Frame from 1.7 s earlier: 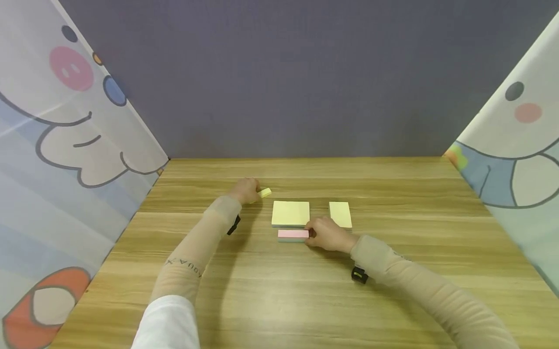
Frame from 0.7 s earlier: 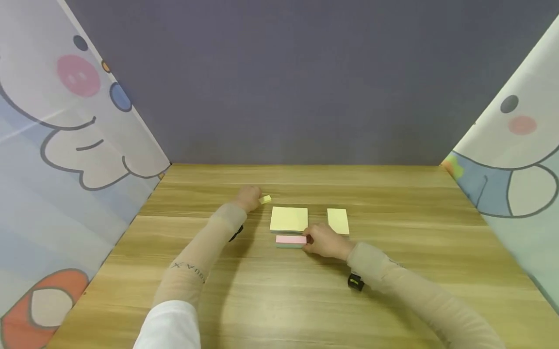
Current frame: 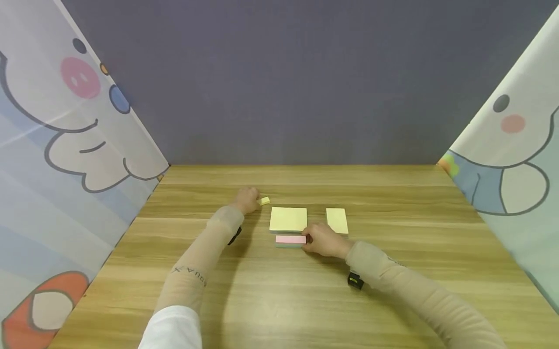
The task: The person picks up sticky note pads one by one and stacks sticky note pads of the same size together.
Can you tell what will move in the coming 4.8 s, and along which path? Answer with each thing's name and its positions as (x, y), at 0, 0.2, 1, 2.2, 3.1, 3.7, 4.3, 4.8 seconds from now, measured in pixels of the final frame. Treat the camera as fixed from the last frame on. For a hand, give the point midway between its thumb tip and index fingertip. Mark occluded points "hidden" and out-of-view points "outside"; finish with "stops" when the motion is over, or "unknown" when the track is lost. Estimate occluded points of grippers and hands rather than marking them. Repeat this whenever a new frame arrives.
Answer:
narrow yellow sticky note pad: (262, 202) (262, 201) (261, 200) (273, 200) (290, 213) (291, 226) (293, 230) (295, 233)
left hand: (257, 207) (257, 208) (256, 206) (269, 205) (281, 220) (287, 231) (292, 237) (294, 239)

